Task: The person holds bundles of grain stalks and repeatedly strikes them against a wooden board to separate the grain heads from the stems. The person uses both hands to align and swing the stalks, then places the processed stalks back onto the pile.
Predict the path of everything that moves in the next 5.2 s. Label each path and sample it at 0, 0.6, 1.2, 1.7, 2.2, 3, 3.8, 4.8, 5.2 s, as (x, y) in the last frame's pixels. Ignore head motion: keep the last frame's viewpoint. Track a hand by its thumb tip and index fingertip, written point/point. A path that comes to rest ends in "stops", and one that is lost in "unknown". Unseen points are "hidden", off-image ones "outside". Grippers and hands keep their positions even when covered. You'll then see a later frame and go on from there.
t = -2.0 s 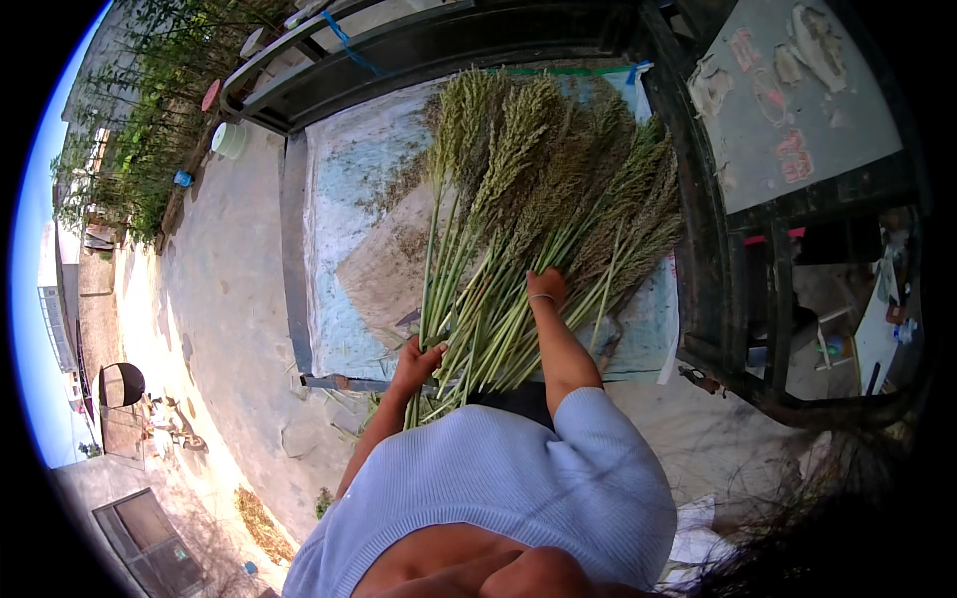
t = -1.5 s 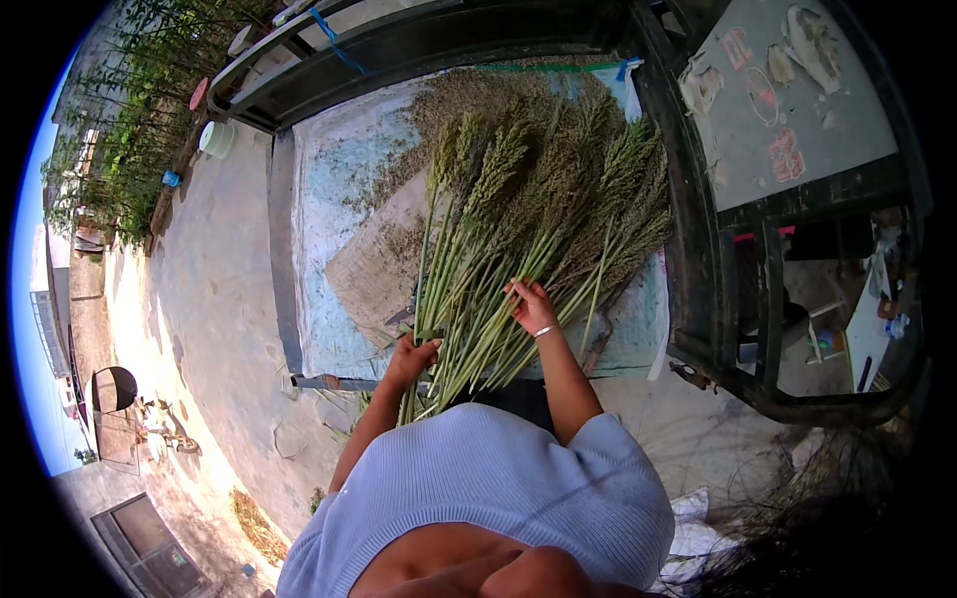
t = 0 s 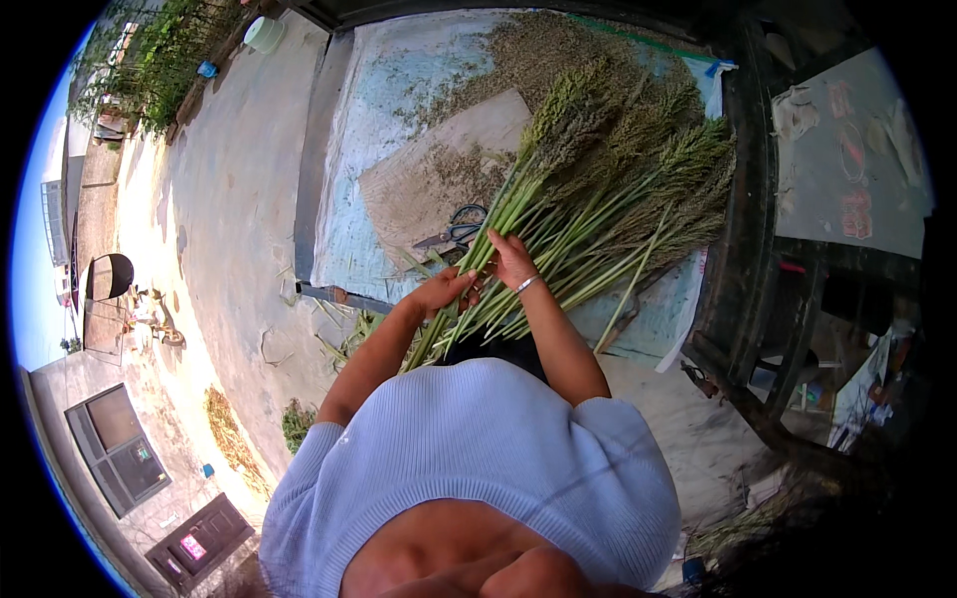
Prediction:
small bundle of green grain stalks: (516, 194) (518, 195) (514, 196) (519, 193) (506, 187) (432, 175) (422, 162) (467, 158) (460, 181)
dark-handled scissors: (456, 229) (456, 229) (456, 229) (456, 229) (456, 229) (458, 225) (647, 318) stops
long knife with wooden handle: (628, 311) (628, 311) (628, 311) (628, 311) (628, 311) (628, 311) (628, 311) (614, 224) (522, 180)
left hand: (477, 277)/(476, 286) (452, 302)/(449, 296) (425, 330)/(412, 333) (302, 448)/(282, 451) (467, 284)/(455, 280) (399, 272)/(392, 277) (399, 259)/(390, 267) (409, 239)/(393, 250) (399, 247)/(390, 264)
right hand: (497, 229)/(485, 234) (487, 217)/(485, 226) (488, 218)/(485, 228) (487, 219)/(483, 228) (492, 210)/(478, 223) (487, 232)/(486, 221) (631, 336)/(639, 346) (595, 238)/(610, 249) (499, 172)/(512, 173)

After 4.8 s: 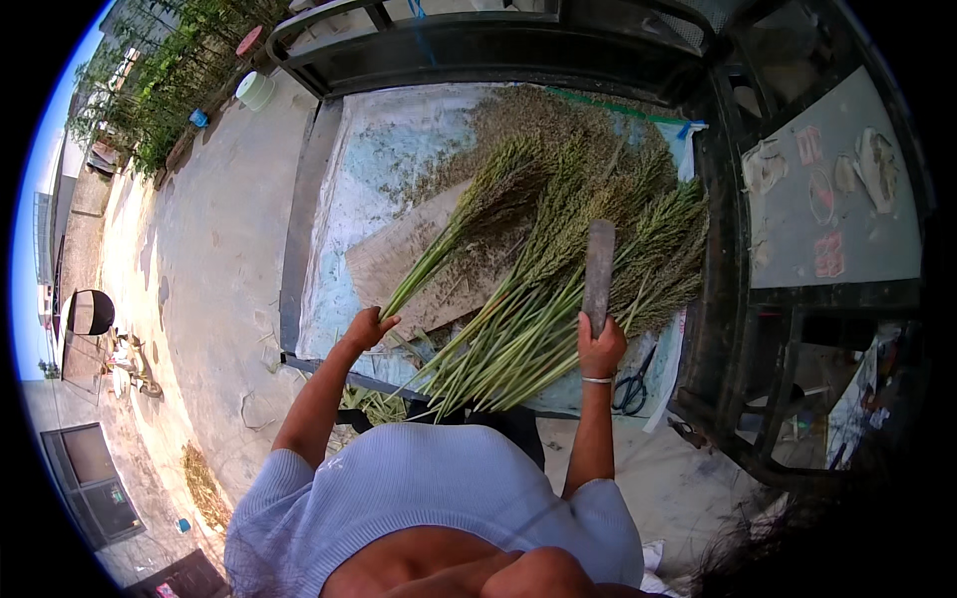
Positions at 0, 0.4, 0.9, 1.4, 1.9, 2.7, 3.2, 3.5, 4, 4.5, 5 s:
small bundle of green grain stalks: (452, 239) (445, 261) (434, 259) (435, 262) (434, 262) (432, 266) (430, 271) (440, 266) (434, 264) (436, 262) (444, 264)
long knife with wooden handle: (597, 299) (506, 260) (546, 214) (527, 230) (470, 271) (558, 219) (491, 279) (468, 281) (465, 269) (478, 269) (472, 264)
left hand: (397, 319)/(380, 329) (386, 327)/(378, 342) (368, 321)/(359, 335) (370, 325)/(360, 334) (359, 332)/(344, 330) (350, 325)/(338, 321) (412, 310)/(411, 314) (404, 299)/(390, 294) (390, 301)/(377, 297) (398, 299)/(385, 295) (397, 303)/(387, 298)
right hand: (579, 315)/(594, 323) (482, 251)/(495, 252) (529, 217)/(542, 228) (510, 219)/(524, 227) (460, 260)/(474, 263) (540, 216)/(553, 226) (479, 276)/(492, 279) (458, 273)/(472, 274) (453, 263)/(468, 267) (460, 261)/(474, 265) (459, 253)/(473, 259)

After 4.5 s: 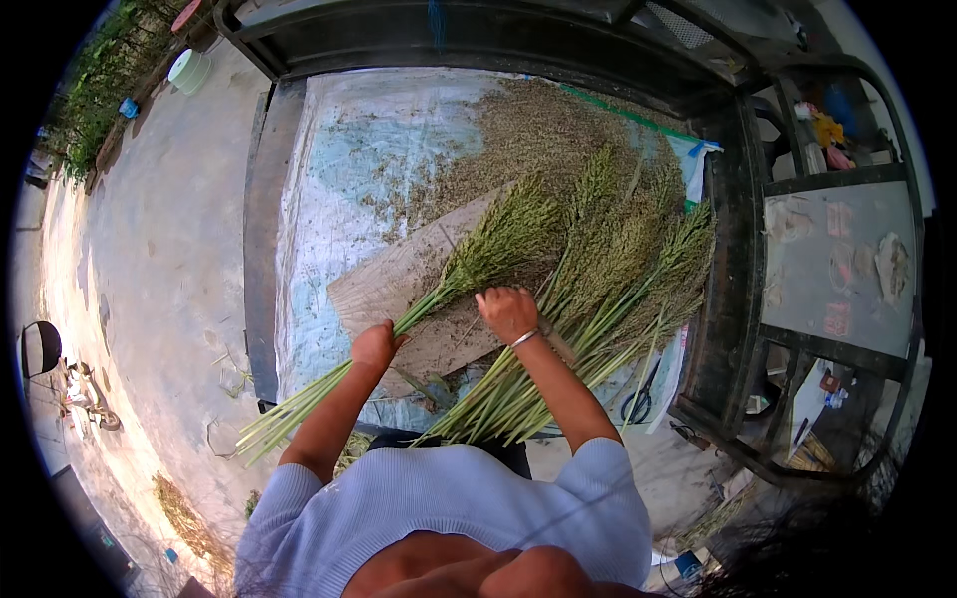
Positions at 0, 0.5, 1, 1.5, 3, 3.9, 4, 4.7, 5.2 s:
small bundle of green grain stalks: (444, 293) (450, 292) (448, 293) (444, 302) (428, 312) (418, 321) stops
long knife with wooden handle: (493, 299) (486, 294) (493, 290) (515, 275) (562, 256) (533, 278) (549, 265) (488, 313) (550, 295)
left hand: (404, 340)/(386, 335) (399, 341)/(386, 336) (387, 337)/(384, 335) (402, 352)/(385, 345) (387, 363)/(374, 367) (367, 379)/(346, 377) (369, 375)/(349, 373) (369, 369)/(352, 365) (381, 376)/(366, 371)
right hand: (482, 297)/(496, 299) (480, 287)/(494, 292) (491, 287)/(506, 293) (501, 279)/(515, 286) (547, 253)/(556, 267) (522, 277)/(534, 285) (535, 266)/(547, 277) (479, 304)/(494, 311) (535, 296)/(546, 305)

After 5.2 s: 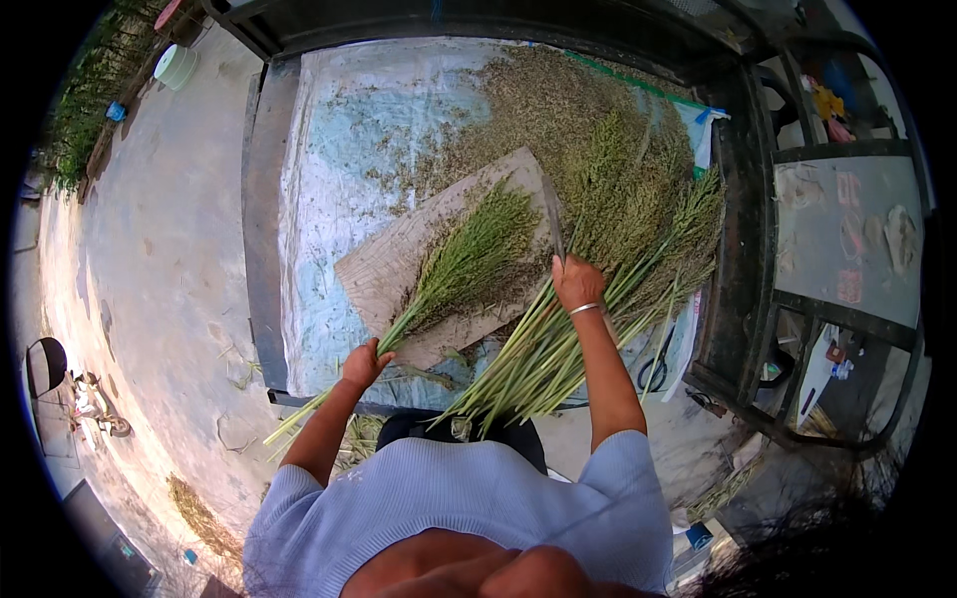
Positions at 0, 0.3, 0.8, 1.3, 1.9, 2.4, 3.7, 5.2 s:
small bundle of green grain stalks: (426, 296) (434, 309) (431, 313) (435, 322) (444, 316) (439, 306) (451, 309) (435, 314)
long knife with wooden handle: (565, 262) (466, 347) (465, 341) (509, 295) (476, 343) (539, 243) (468, 342) (553, 224)
left hand: (394, 354)/(378, 350) (403, 355)/(405, 381) (402, 351)/(405, 378) (409, 357)/(413, 377) (440, 380)/(416, 375) (422, 370)/(406, 371) (432, 376)/(419, 392) (413, 380)/(404, 389)
right hand: (550, 263)/(561, 272) (459, 341)/(468, 334) (461, 338)/(476, 335) (498, 295)/(511, 291) (464, 347)/(470, 342) (530, 237)/(542, 238) (466, 322)/(479, 319) (533, 222)/(546, 225)

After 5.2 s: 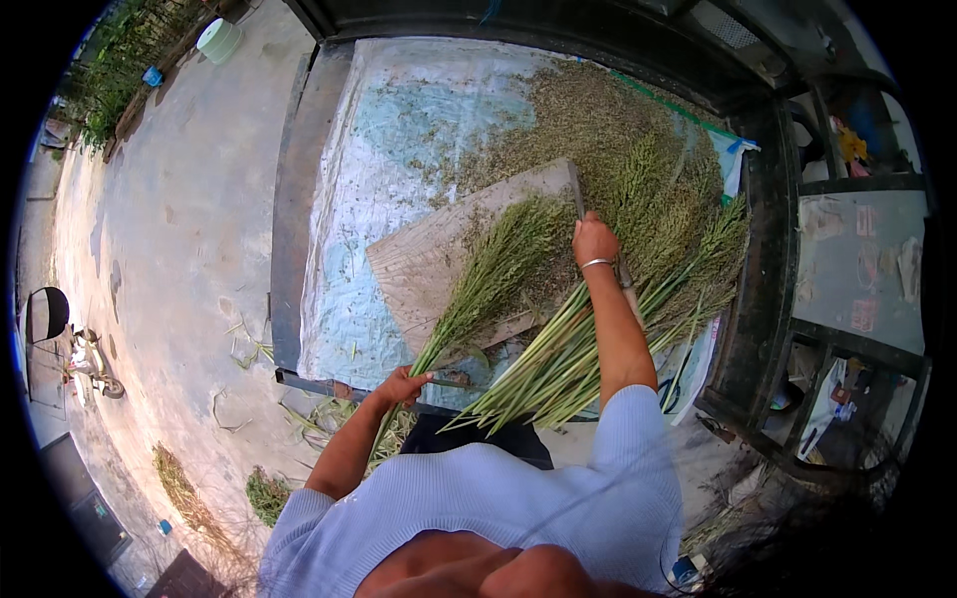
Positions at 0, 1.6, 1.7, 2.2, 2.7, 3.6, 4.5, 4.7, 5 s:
small bundle of green grain stalks: (462, 311) (462, 298) (459, 299) (458, 302) (452, 305) (448, 308) (457, 291) (469, 297) (468, 295)
long knife with wooden handle: (588, 233) (570, 237) (598, 226) (583, 228) (551, 259) (528, 289) (565, 317) (559, 327) (551, 336)
left hand: (433, 375)/(422, 383) (442, 350)/(430, 360) (436, 352)/(425, 361) (431, 353)/(417, 360) (427, 354)/(425, 375) (427, 365)/(426, 384) (451, 360)/(437, 352) (451, 356)/(448, 357) (447, 345)/(452, 358)
right hand: (568, 229)/(580, 233) (560, 231)/(572, 235) (579, 215)/(590, 220) (565, 225)/(577, 229) (538, 256)/(552, 257) (519, 277)/(533, 279) (557, 331)/(570, 329) (552, 337)/(565, 336) (540, 341)/(555, 341)

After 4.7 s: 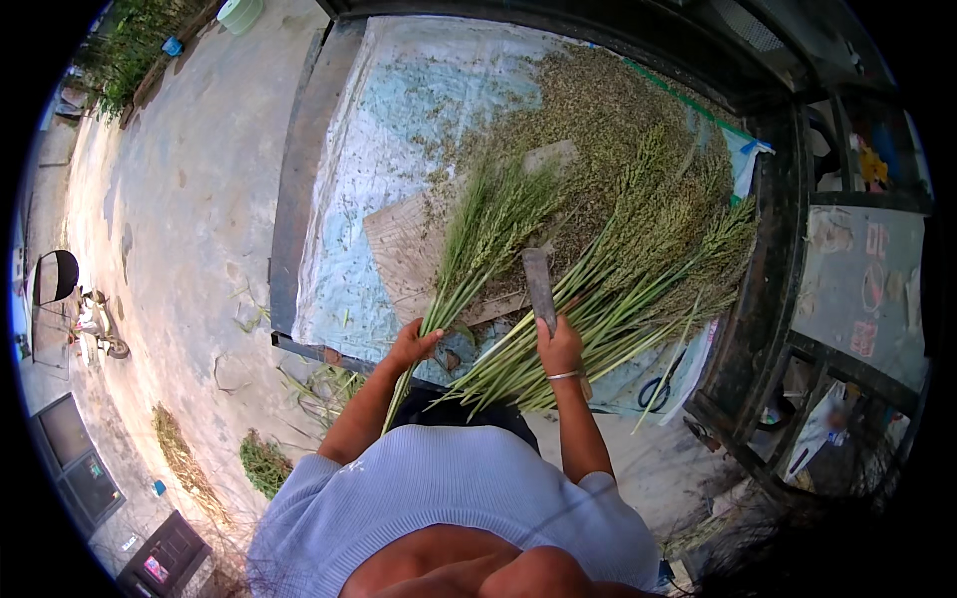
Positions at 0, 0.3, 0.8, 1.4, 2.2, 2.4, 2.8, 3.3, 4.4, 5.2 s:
small bundle of green grain stalks: (462, 274) (461, 271) (455, 271) (449, 275) (447, 280) (454, 286) (455, 290) (452, 288) (444, 287) (452, 286)
long knife with wooden handle: (547, 311) (538, 319) (505, 315) (544, 228) (520, 239) (512, 252) (481, 297) (537, 243) (549, 245) (530, 310)
left hand: (439, 330)/(437, 331) (435, 319)/(440, 332) (439, 318)/(433, 338) (423, 328)/(421, 356) (419, 334)/(418, 362) (426, 341)/(425, 369) (439, 357)/(428, 356) (423, 343)/(410, 352) (411, 335)/(398, 345) (422, 333)/(428, 343)
right hand: (538, 320)/(553, 321) (526, 323)/(542, 324) (484, 314)/(497, 313) (525, 222)/(538, 224) (499, 243)/(511, 242) (498, 248)/(512, 250) (466, 293)/(471, 292) (516, 242)/(528, 242) (533, 241)/(546, 244) (518, 307)/(532, 306)

